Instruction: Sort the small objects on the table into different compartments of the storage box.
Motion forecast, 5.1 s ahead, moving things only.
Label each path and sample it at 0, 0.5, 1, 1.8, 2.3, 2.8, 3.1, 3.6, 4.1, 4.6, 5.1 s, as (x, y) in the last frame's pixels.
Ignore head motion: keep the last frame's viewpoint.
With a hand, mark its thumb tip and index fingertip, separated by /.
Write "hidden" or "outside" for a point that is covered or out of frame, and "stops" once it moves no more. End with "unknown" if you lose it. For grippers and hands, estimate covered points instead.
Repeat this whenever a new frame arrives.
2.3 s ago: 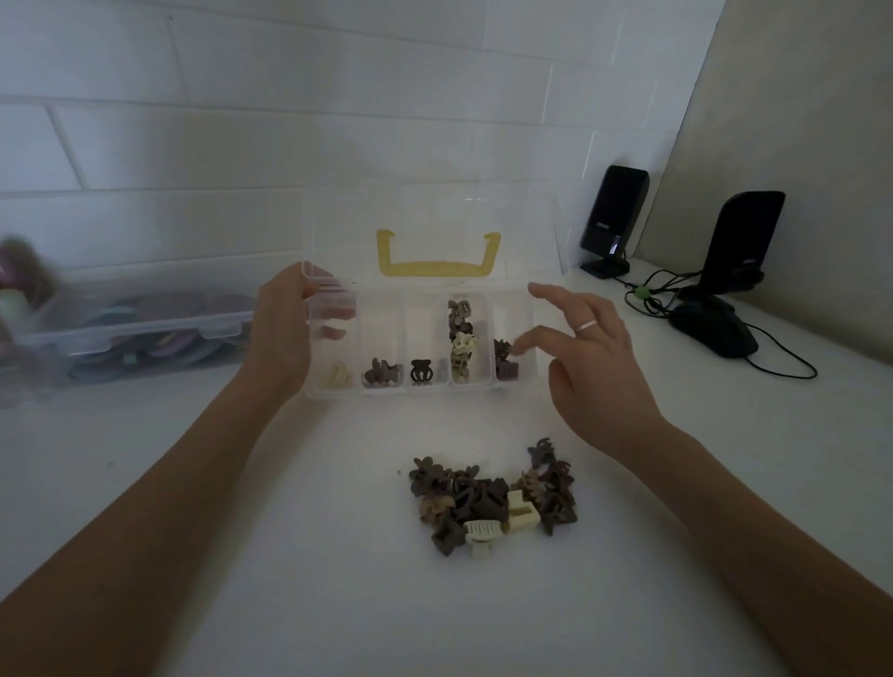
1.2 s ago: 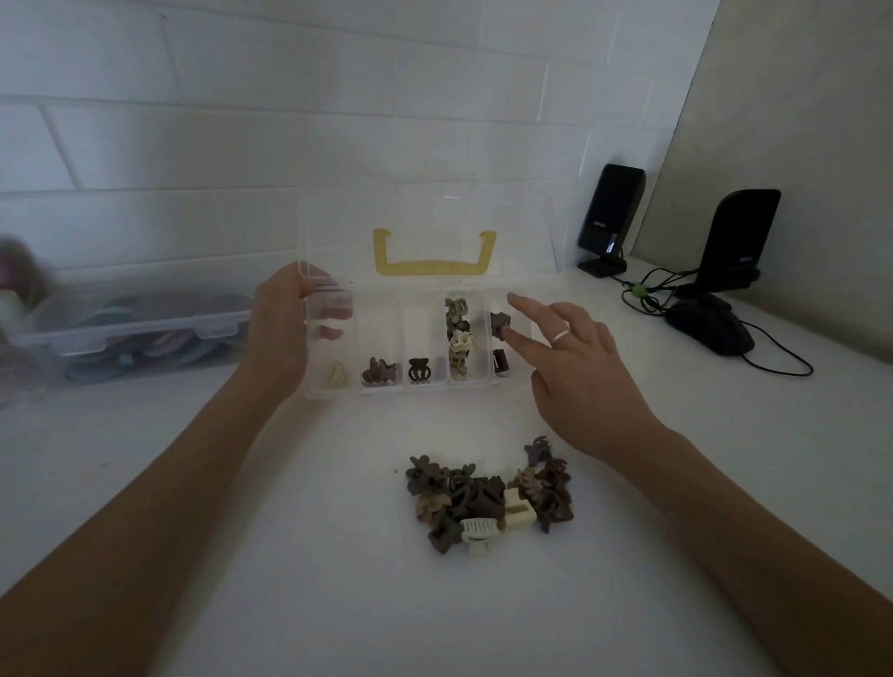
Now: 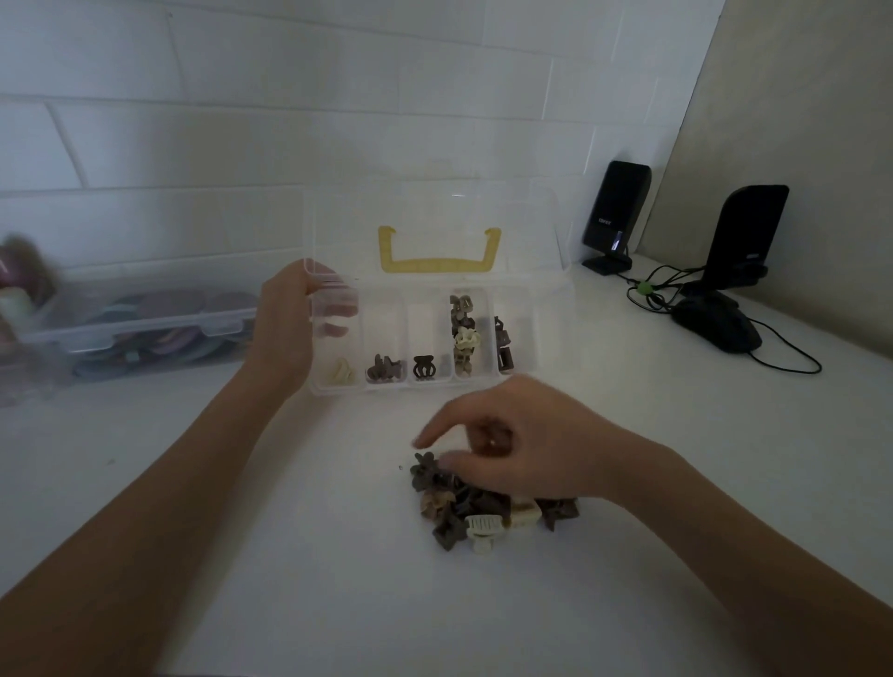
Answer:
gray-brown flower hair clip: (426, 469) (431, 428) (465, 372) (487, 353) (506, 306) (473, 333) (469, 330) (469, 333) hidden hidden hidden
gray-brown flower hair clip: (435, 480) (424, 447) (458, 387) (470, 358) (480, 362) (480, 362) (480, 362) (480, 362) (480, 362) hidden hidden
brown flower hair clip: (457, 462) (457, 462) (457, 462) (457, 462) (457, 462) (457, 462) (457, 462) (446, 460) (469, 312) (476, 319) hidden
tan flower hair clip: (437, 504) (437, 504) (437, 504) (437, 504) (437, 504) (437, 504) (437, 504) (437, 504) (437, 504) (437, 504) (448, 381)
right hand: (437, 450)/(414, 440) (422, 466)/(418, 411) (450, 408)/(461, 364) (477, 360)/(477, 354) (508, 314)/(504, 321) (498, 334)/(476, 308) (506, 348)/(473, 323) (434, 449)/(428, 448) (480, 313)/(476, 301) (458, 392)/(436, 372) (437, 388)/(431, 358)

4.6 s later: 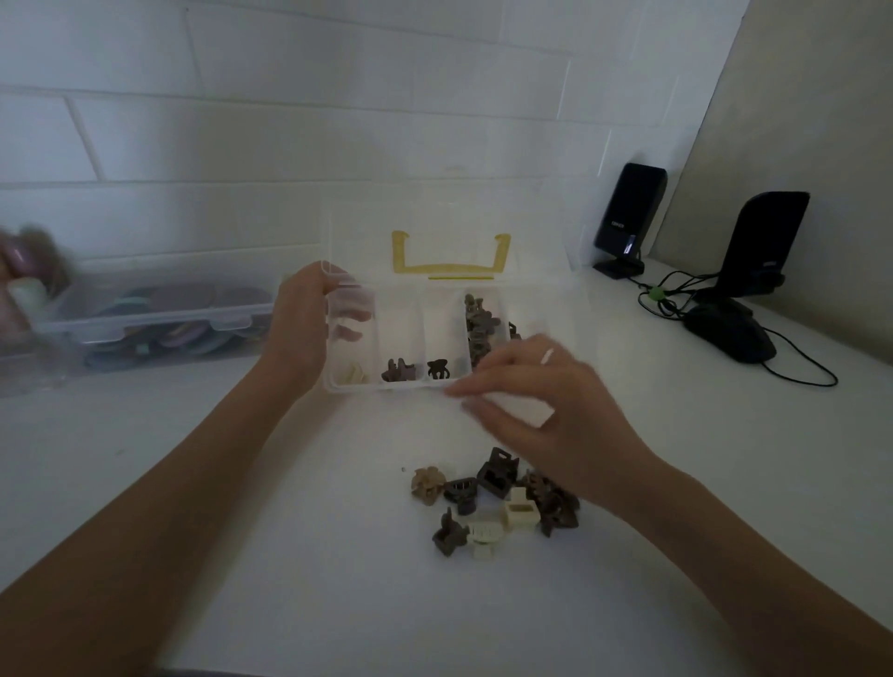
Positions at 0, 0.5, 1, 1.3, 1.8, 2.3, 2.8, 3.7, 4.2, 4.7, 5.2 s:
tan flower hair clip: (428, 484) (454, 380) (494, 312) stops
dark rounded hair clip: (462, 493) (462, 493) (462, 493) (462, 493) (462, 493) (455, 480) (476, 406) (354, 367) stops
dark brown square hair clip: (504, 462) (504, 462) (504, 462) (504, 462) (504, 462) (504, 462) (504, 462) (504, 462) (504, 462) (473, 411) (568, 317)
right hand: (463, 395)/(442, 374) (441, 391)/(437, 360) (497, 321)/(495, 302) (513, 327)/(498, 311) (458, 428)/(430, 412) (456, 482)/(426, 464) (479, 423)/(458, 401) (360, 361)/(359, 351) (495, 459)/(449, 421) (483, 425)/(479, 393) (566, 317)/(591, 304)

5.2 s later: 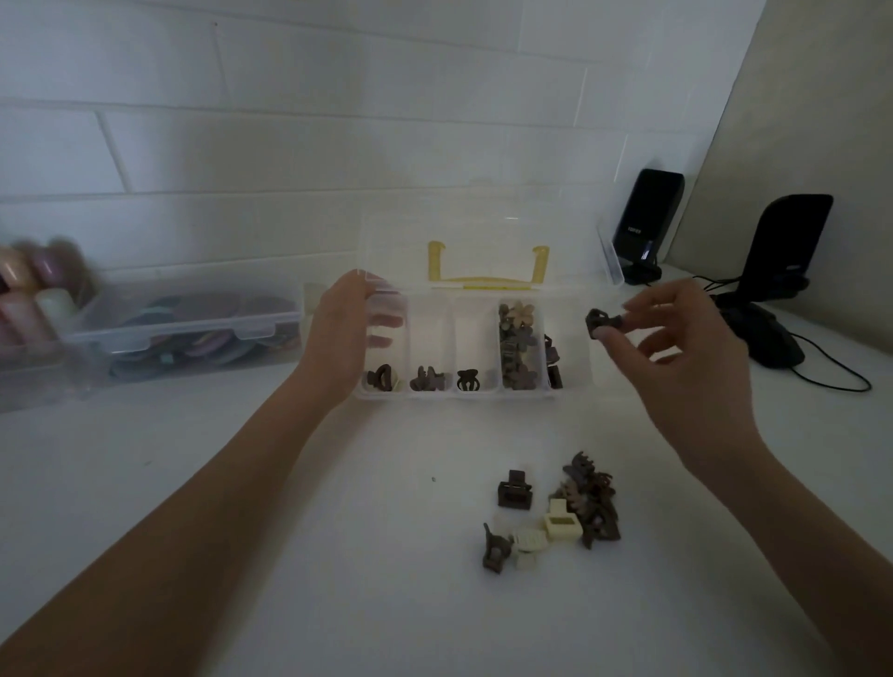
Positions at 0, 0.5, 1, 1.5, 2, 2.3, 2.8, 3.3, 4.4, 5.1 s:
dark brown square hair clip: (515, 490) (515, 490) (528, 432) (556, 351) (559, 342) (565, 364) (565, 364) hidden hidden hidden
dark brown square hair clip: (603, 322) (561, 366) hidden hidden hidden (563, 379) (563, 379) hidden hidden hidden
cream square hair clip: (562, 522) (562, 522) (562, 522) (562, 522) (562, 522) (562, 522) (542, 512) (542, 391) (563, 343) (565, 353)
right hand: (599, 323)/(624, 309) (551, 358)/(549, 356) (507, 442)/(498, 436) (559, 368)/(544, 318) (566, 357)/(551, 356) (502, 525)/(512, 478) (519, 538)/(524, 499) (529, 399)/(532, 389) (577, 349)/(571, 319) (582, 344)/(572, 358)

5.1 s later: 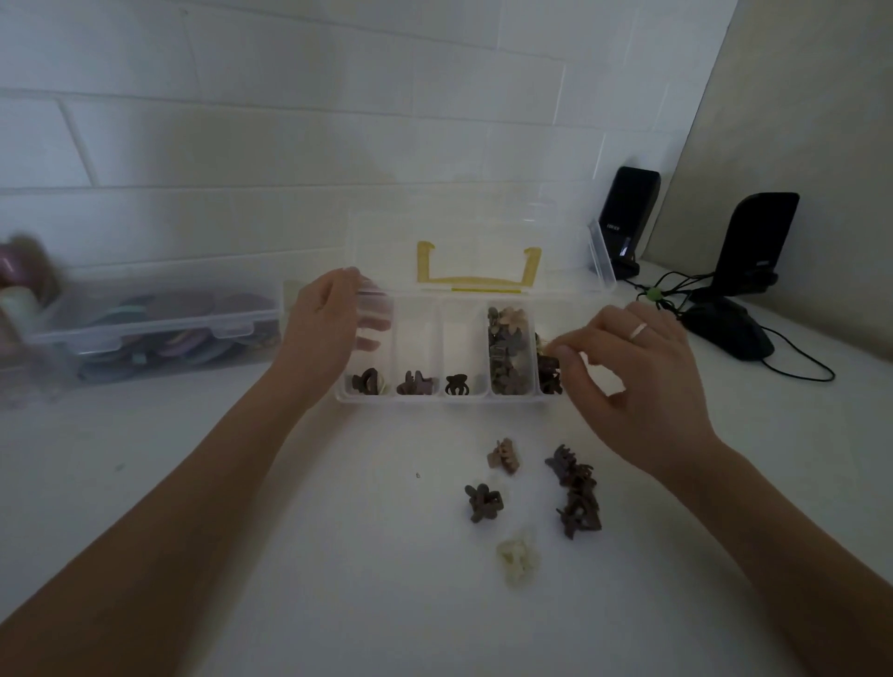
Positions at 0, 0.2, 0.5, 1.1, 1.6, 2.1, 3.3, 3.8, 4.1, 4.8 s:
dark brown flower hair clip: (483, 501) (483, 501) (488, 486) (508, 375) (521, 365) (504, 378) (514, 373) (511, 374) (511, 375) hidden
small tan claw hair clip: (504, 455) (504, 455) (504, 455) (504, 455) (504, 455) (504, 455) (504, 455) (504, 455) (504, 455) (482, 430)
right hand: (563, 339)/(553, 353) (479, 448)/(497, 449) (461, 514)/(460, 478) (506, 378)/(501, 374) (524, 356)/(528, 382) (520, 373)/(510, 365) (530, 360)/(542, 374) (523, 362)/(531, 372) (490, 427)/(499, 425) (476, 431)/(487, 423)

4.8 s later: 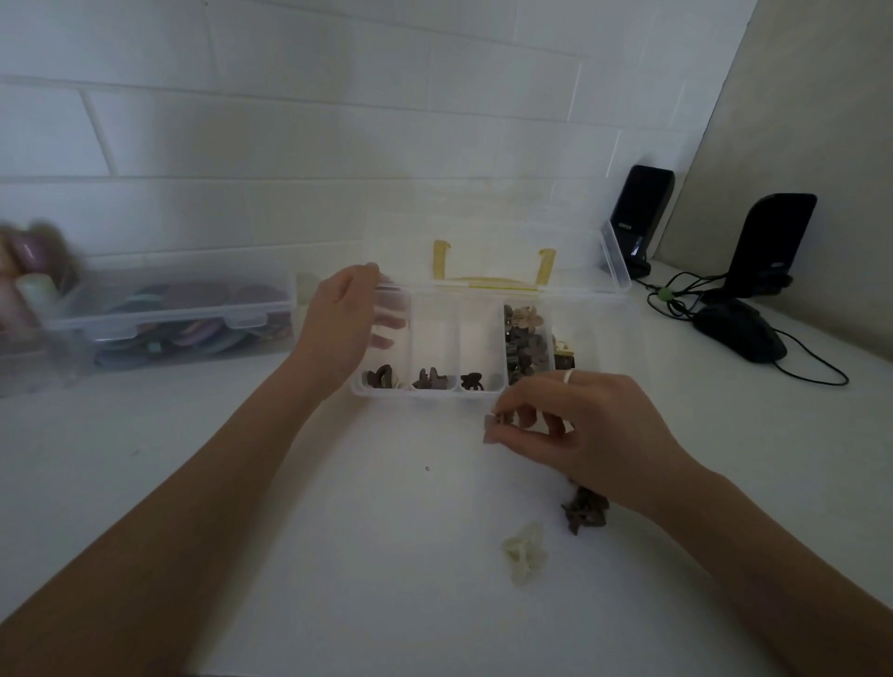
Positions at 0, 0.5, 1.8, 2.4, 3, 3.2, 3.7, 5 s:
clear compartment storage box with yellow handle: (494, 297) (498, 298) (508, 302) (506, 302) (507, 302) (503, 301) (478, 295) (473, 292)
small tan claw hair clip: (494, 424) (508, 367) (434, 379) stops
small gray-brown claw hair clip: hidden hidden hidden (564, 458) (544, 348) (583, 331) (609, 331) hidden
small dark brown claw hair clip: (585, 474) (585, 474) (585, 474) (585, 474) (585, 474) (585, 474) (585, 474) (540, 416)
left hand: (370, 266)/(394, 286) (370, 269)/(397, 289) (378, 271)/(401, 294) (377, 269)/(404, 292) (378, 270)/(402, 292) (374, 269)/(399, 289) (354, 264)/(379, 283) (352, 266)/(376, 283)
right hand: (488, 426)/(498, 418) (513, 373)/(497, 357) (517, 453)/(557, 445) (532, 442)/(533, 436) (543, 357)/(529, 352) (565, 331)/(568, 331) (598, 326)/(606, 323) (513, 392)/(498, 377)

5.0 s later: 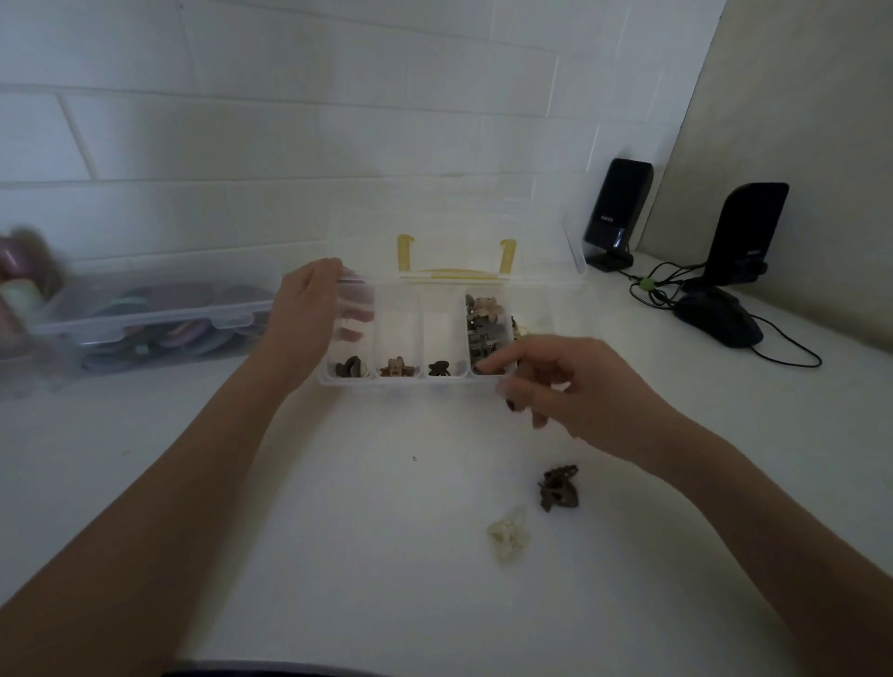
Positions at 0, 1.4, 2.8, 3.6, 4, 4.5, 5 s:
clear compartment storage box with yellow handle: (456, 286) (456, 285) (456, 286) (494, 294) (530, 305) (520, 304) (532, 305)
small dark brown claw hair clip: (515, 399) (572, 318) hidden hidden hidden hidden hidden
small brown claw hair clip: (562, 477) (562, 477) (470, 433) (468, 384) (522, 323) (494, 353) (469, 375)
left hand: (336, 263)/(361, 279) (337, 262)/(364, 279) (335, 261)/(361, 279) (366, 268)/(391, 286) (399, 271)/(426, 297) (385, 270)/(414, 295) (396, 271)/(425, 298)
right hand: (496, 381)/(481, 367) (578, 320)/(584, 301) (497, 441)/(474, 421) (471, 390)/(464, 379) (526, 326)/(531, 327) (493, 352)/(498, 350) (489, 366)/(483, 349)

